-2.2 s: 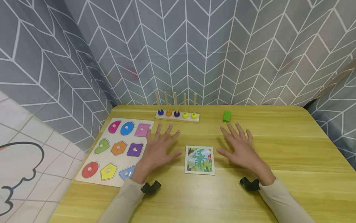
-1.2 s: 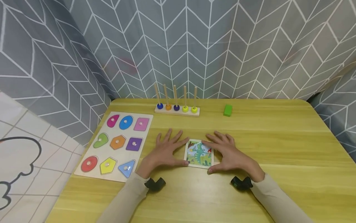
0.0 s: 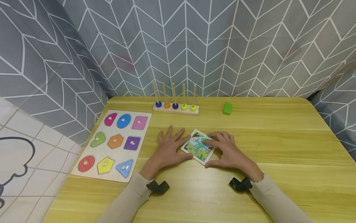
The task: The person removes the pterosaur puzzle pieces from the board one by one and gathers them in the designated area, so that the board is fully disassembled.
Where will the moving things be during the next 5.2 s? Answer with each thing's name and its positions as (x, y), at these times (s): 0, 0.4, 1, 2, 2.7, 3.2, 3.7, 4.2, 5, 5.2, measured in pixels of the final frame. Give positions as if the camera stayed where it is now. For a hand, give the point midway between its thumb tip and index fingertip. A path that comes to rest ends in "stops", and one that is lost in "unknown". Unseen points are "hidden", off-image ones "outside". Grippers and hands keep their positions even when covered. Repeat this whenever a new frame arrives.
right hand: (202, 155) (202, 152) (202, 152) (199, 141) (198, 143) (198, 144) (198, 144) (199, 141) (196, 139) (193, 140)

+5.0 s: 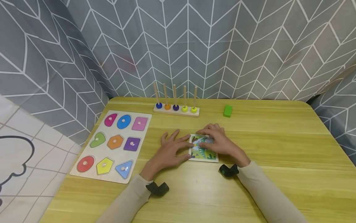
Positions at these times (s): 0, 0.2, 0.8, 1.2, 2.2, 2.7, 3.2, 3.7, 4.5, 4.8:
jigsaw piece with dark green leaves: (196, 139) (196, 139) (196, 138) (197, 137) (220, 131) (224, 130) stops
right hand: (196, 140) (193, 141) (193, 141) (194, 138) (219, 128) (223, 127) (224, 126) (222, 130) (223, 127) (223, 126)

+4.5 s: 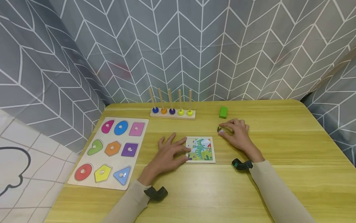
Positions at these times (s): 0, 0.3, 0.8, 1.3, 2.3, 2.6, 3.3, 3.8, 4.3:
right hand: (219, 129) (218, 127) (205, 138) (200, 143) (196, 142) stops

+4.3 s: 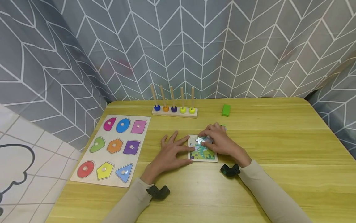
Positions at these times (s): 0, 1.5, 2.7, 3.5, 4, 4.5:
jigsaw piece with teal dinosaur pattern: (202, 140) (202, 140) (213, 131) (228, 127) (234, 127) (235, 128)
right hand: (198, 141) (201, 141) (215, 129) (231, 124) (237, 124) (238, 125)

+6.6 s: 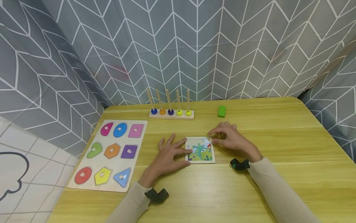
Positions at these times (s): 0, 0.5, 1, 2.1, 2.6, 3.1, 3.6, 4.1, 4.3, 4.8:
pale blue jigsaw piece with red patch: (207, 142) (207, 142) (207, 143) (207, 142) (206, 142) (208, 140) (216, 132) (228, 127) (232, 126) (239, 126)
right hand: (209, 140) (203, 147) (203, 148) (203, 142) (204, 141) (206, 138) (214, 131) (226, 124) (231, 123) (238, 123)

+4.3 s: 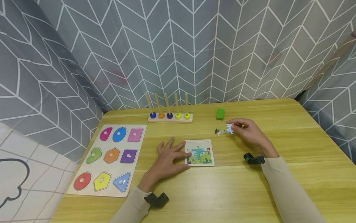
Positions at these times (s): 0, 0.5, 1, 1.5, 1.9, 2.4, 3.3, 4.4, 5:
pale blue jigsaw piece with red patch: (230, 128) (237, 128) (241, 129) stops
right hand: (229, 125) (236, 125) (239, 126) (240, 126) (240, 129) (240, 127) (218, 132) (192, 152) (192, 152)

